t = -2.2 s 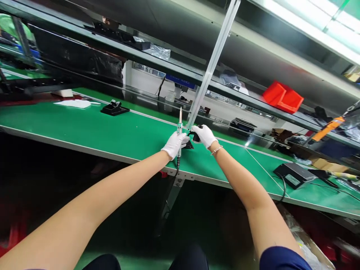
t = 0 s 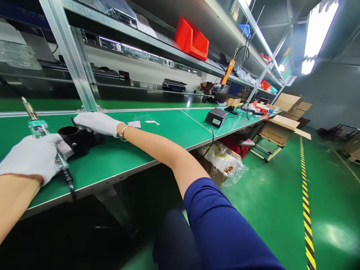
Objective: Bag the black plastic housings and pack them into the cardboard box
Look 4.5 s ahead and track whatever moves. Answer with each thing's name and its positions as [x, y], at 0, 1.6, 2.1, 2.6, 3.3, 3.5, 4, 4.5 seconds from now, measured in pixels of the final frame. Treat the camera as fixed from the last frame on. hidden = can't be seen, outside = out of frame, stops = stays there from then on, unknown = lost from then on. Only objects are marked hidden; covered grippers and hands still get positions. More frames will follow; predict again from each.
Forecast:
soldering iron with clear green handle: hidden [74, 135] [74, 134] [42, 124] [27, 111] [19, 85] [132, 71] hidden
black soldering iron stand: hidden [83, 140] [81, 130] [86, 131] [78, 138] [76, 140] [96, 125] [96, 125]

